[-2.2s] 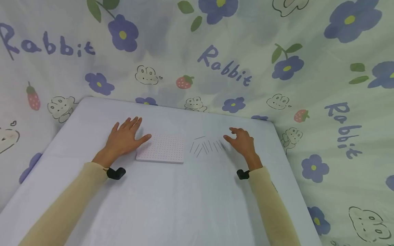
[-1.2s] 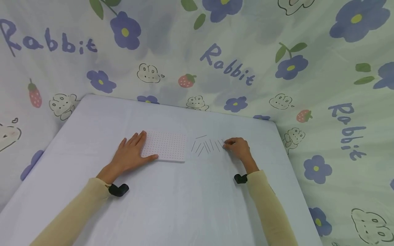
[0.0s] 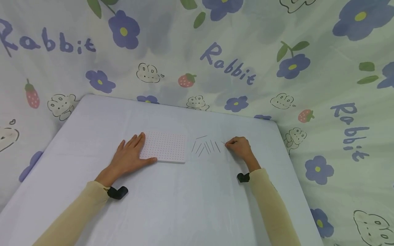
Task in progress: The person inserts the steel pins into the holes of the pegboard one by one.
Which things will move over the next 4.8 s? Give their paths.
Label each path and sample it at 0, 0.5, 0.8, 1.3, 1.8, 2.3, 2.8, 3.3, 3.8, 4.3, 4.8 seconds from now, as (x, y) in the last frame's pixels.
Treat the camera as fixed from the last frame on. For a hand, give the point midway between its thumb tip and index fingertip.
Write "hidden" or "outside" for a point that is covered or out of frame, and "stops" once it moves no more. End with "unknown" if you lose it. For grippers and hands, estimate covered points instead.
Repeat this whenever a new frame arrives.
thin steel pin: (225, 143) (224, 143) (224, 143) (216, 137) (205, 135) (190, 134) (182, 132) (177, 133) (172, 132) (166, 133) (161, 134)
right hand: (220, 145) (221, 145) (221, 145) (212, 138) (200, 135) (184, 135) (177, 134) (173, 134) (166, 134) (160, 135) (154, 136)

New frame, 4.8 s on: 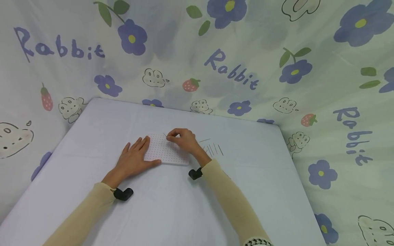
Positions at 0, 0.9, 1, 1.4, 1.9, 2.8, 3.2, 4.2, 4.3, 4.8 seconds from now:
thin steel pin: (166, 136) (162, 144) stops
right hand: (159, 138) (154, 142) (154, 143) (154, 144) (154, 146) (170, 137) (197, 132) (215, 146) stops

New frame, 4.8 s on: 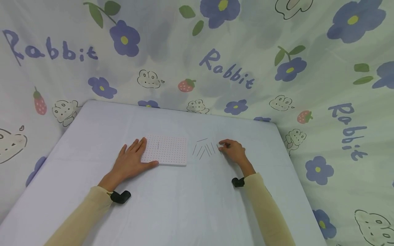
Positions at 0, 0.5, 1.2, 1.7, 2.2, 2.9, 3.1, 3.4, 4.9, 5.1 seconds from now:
thin steel pin: (219, 148) (219, 148) (219, 149) (219, 149) (219, 149) (219, 148) (219, 148) (218, 149) (209, 142) (204, 141)
right hand: (213, 146) (213, 147) (214, 148) (213, 148) (214, 148) (215, 150) (214, 150) (214, 150) (205, 143) (199, 142)

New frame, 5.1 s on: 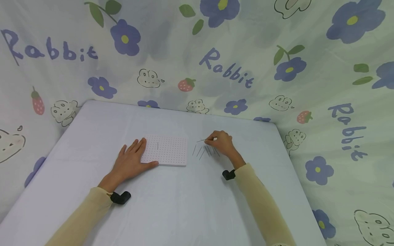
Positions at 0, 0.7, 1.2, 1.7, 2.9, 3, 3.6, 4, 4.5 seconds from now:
thin steel pin: (204, 141) (181, 139) (171, 140) (166, 142) (164, 145) (164, 145) (161, 142) stops
right hand: (199, 142) (176, 140) (165, 141) (161, 142) (156, 143) (156, 142) (153, 139) stops

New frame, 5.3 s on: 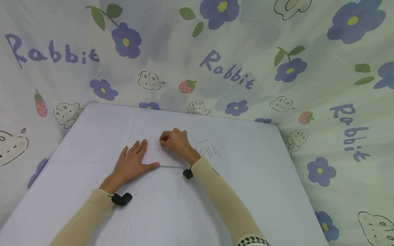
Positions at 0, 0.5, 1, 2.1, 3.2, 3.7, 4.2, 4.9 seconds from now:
right hand: (153, 142) (162, 139) (193, 133) (212, 151) (211, 154) stops

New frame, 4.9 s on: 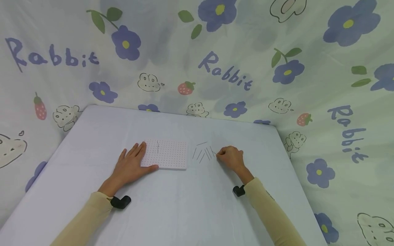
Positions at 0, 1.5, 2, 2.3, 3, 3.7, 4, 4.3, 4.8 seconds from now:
thin steel pin: (215, 154) (189, 141) (183, 140) (178, 140) (169, 140) (166, 139) (165, 141) stops
right hand: (211, 157) (184, 143) (178, 142) (173, 143) (164, 143) (161, 142) (159, 141) (156, 141) (155, 139)

